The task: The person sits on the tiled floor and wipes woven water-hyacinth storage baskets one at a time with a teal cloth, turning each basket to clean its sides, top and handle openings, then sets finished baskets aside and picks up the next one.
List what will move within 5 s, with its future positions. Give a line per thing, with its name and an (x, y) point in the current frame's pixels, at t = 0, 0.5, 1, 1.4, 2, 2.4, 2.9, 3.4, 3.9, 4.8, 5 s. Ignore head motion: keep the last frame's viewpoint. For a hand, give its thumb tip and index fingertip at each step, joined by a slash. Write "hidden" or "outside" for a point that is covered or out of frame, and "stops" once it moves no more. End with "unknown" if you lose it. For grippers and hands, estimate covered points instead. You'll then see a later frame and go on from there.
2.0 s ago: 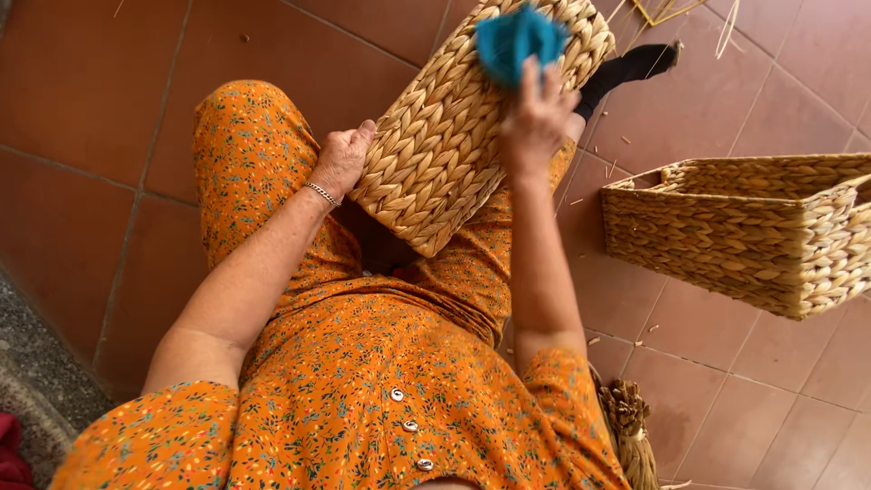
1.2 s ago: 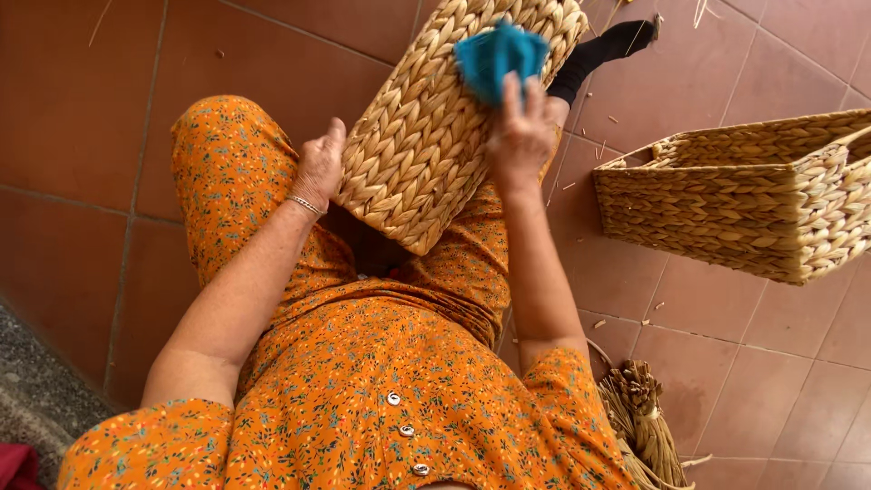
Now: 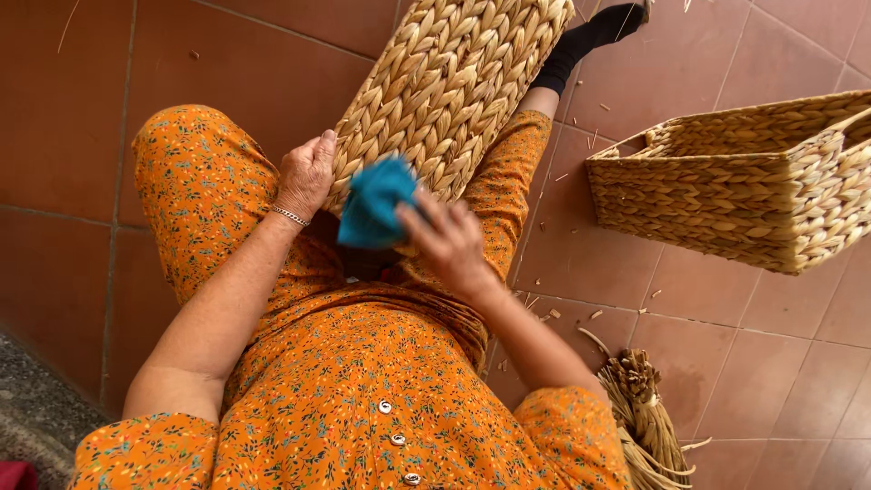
woven water-hyacinth basket: (445, 93) (435, 103) (431, 104) (416, 103) (441, 104) (470, 90) (486, 78) (440, 68) (433, 92) (439, 72) (440, 83)
teal cloth: (377, 203) (465, 77) (432, 124) (559, 64) (544, 108) (501, 208) (405, 169) (399, 73) outside outside (475, 29)
left hand: (329, 131)/(331, 151) (322, 129)/(319, 160) (321, 134)/(323, 153) (324, 76)/(331, 76) outside/(409, 12) (345, 117)/(373, 132) (362, 133)/(378, 153) (318, 108)/(341, 121) (331, 118)/(355, 122) (323, 107)/(344, 130) (319, 103)/(343, 123)
right hand: (417, 222)/(403, 207) (494, 120)/(485, 85) (464, 156)/(459, 135) (559, 60)/(567, 51) (549, 110)/(548, 92) (500, 221)/(509, 198) (447, 204)/(437, 177) (450, 127)/(428, 88) outside outside (502, 97)/(496, 43)

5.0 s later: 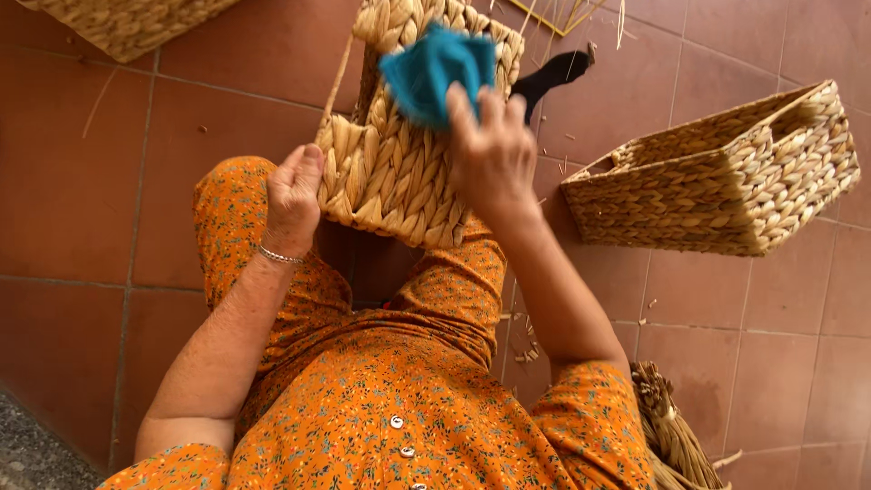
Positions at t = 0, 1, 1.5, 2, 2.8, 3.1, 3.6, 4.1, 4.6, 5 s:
woven water-hyacinth basket: (415, 122) (426, 115) (414, 119) (425, 99) (424, 107) (418, 123) (376, 193) (421, 149) (409, 122) (420, 121)
teal cloth: (438, 75) (392, 179) (419, 4) (340, 149) (402, 211) (484, 28) (491, 131) (553, 172) (416, 238) (350, 226)
left hand: (313, 148)/(335, 164) (324, 150)/(346, 164) (297, 146)/(351, 143) (283, 136)/(346, 139) (322, 146)/(346, 147) (320, 163)/(343, 162) (276, 131)/(314, 134) (325, 92)/(356, 97) (305, 182)/(311, 188) (321, 174)/(319, 198)
right hand: (468, 127)/(456, 84) (439, 215)/(416, 182) (452, 21)/outside (389, 185)/(359, 164) (457, 241)/(430, 215) (499, 56)/(510, 15) (496, 171)/(507, 129) (538, 222)/(551, 189) (425, 258)/(428, 230) (376, 246)/(367, 223)

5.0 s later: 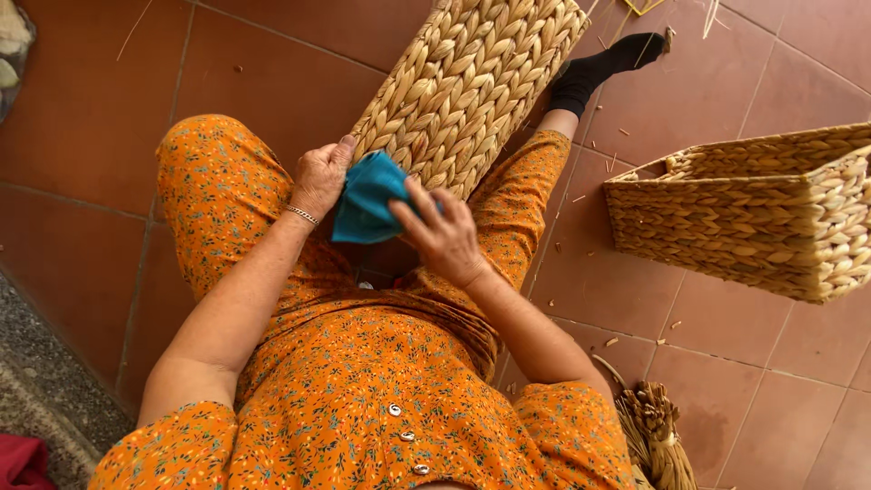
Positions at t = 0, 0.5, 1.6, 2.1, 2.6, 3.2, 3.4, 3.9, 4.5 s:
woven water-hyacinth basket: (465, 93) (453, 115) (458, 96) (432, 121) (445, 115) (446, 95) (448, 86) (453, 89) (399, 105)
teal cloth: (372, 199) (489, 28) (372, 176) (526, 56) (392, 222) (461, 68) (395, 148) (460, 63) (577, 75)
left hand: (350, 136)/(345, 162) (339, 137)/(347, 172) (339, 140)/(338, 171) (333, 140)/(334, 168) (335, 136)/(336, 164) (333, 113)/(328, 145) (336, 111)/(334, 139) (337, 153)/(343, 158) (227, 126)/(273, 117)
right hand: (396, 224)/(390, 198) (509, 63)/(501, 24) (408, 211)/(386, 182) (551, 58)/(543, 30) (422, 256)/(401, 229) (478, 113)/(475, 80) (418, 190)/(407, 161) (493, 98)/(482, 70) (580, 78)/(589, 68)

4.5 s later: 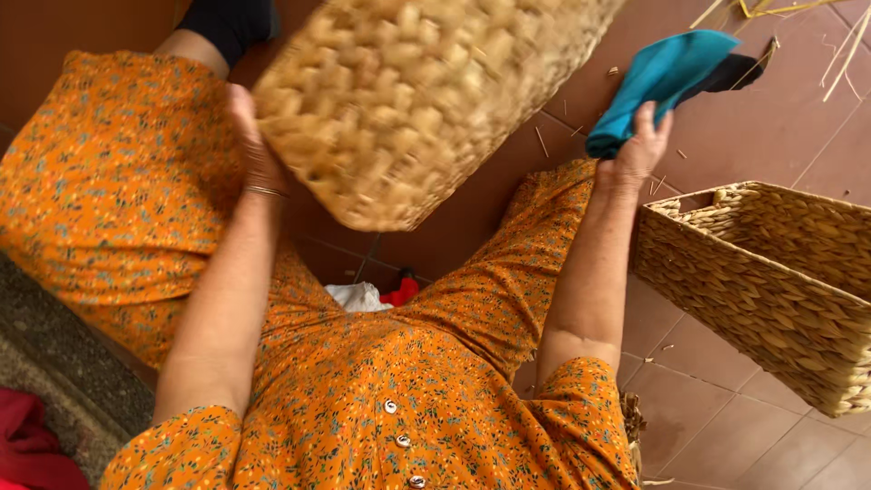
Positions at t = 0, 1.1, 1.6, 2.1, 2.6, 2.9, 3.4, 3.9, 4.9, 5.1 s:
woven water-hyacinth basket: (435, 82) (391, 119) (397, 153) (394, 144) (413, 133) (417, 137) (427, 140) (413, 142) (385, 146) (378, 139)
teal cloth: (653, 84) (645, 86) (469, 114) (552, 108) (275, 224) (543, 70) (260, 77) (595, 78) (427, 189) (293, 264)
left hand: (228, 88)/(284, 75) (196, 63)/(266, 68) (217, 131)/(269, 103) (211, 99)/(261, 71) (231, 99)/(279, 74) (225, 94)/(265, 64) (235, 93)/(274, 63) (230, 97)/(270, 68) (218, 91)/(262, 64) (221, 95)/(267, 69)
right hand: (657, 92)/(670, 77) (622, 103)/(639, 82) (472, 171)/(487, 122) (551, 159)/(566, 126) (340, 266)/(325, 242) (545, 118)/(558, 79) (326, 152)/(288, 102) (580, 115)/(612, 92) (443, 249)/(445, 215) (360, 298)/(343, 282)

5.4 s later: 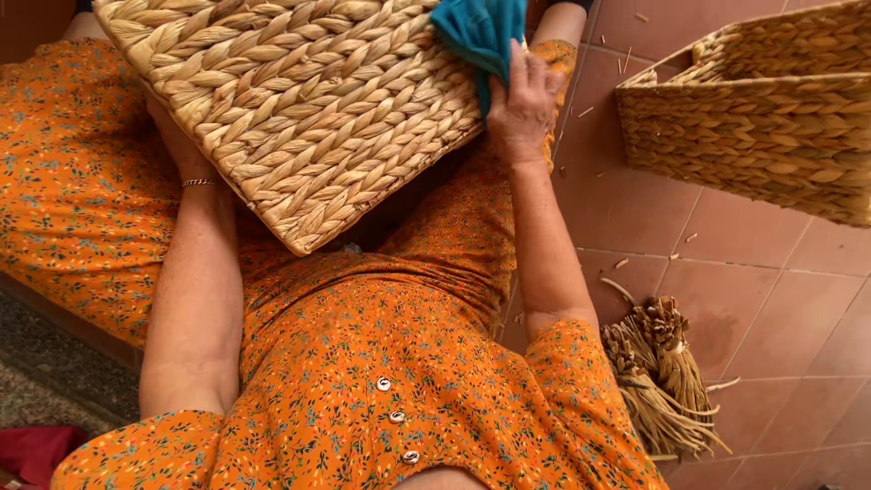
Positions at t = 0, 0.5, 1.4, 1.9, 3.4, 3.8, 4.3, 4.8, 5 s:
woven water-hyacinth basket: (310, 93) (321, 94) (344, 77) (342, 88) (393, 56) (397, 54) (396, 53) (380, 53) (375, 48)
teal cloth: (482, 30) (430, 35) (234, 98) outside outside (331, 35) (275, 112) outside (382, 60)
left hand: (134, 62)/(176, 30) (135, 62)/(175, 31) (155, 75)/(189, 46) (169, 99)/(203, 72) (215, 125)/(243, 102) (241, 127)/(253, 107) (239, 128)/(256, 107) (215, 114)/(224, 92) (200, 100)/(211, 81)
right hand: (492, 71)/(512, 34) (452, 85)/(465, 41) (320, 142)/(286, 105) outside outside (407, 79)/(383, 46) (330, 154)/(304, 114) (572, 18)/outside (412, 125)/(409, 85)

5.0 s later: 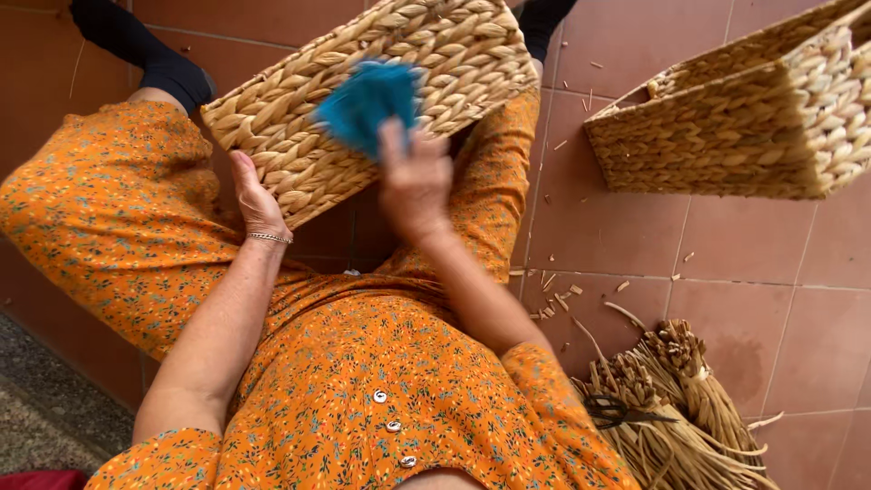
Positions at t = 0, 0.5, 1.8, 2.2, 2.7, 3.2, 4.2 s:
woven water-hyacinth basket: (370, 106) (369, 102) (368, 87) stops
teal cloth: (372, 106) (475, 64) (365, 120) (363, 143) (351, 125) (348, 118) (314, 147)
left hand: (227, 153)/(237, 144) (232, 147)/(239, 139) (347, 153)/(338, 125) (350, 169)/(333, 129) (316, 137)/(324, 113) (338, 150)/(323, 115) (269, 153)/(288, 121)
right hand: (401, 158)/(395, 123) (504, 105)/(503, 70) (395, 134)/(391, 125) (405, 143)/(409, 126) (358, 167)/(385, 118) (360, 158)/(383, 117) (344, 173)/(342, 156)

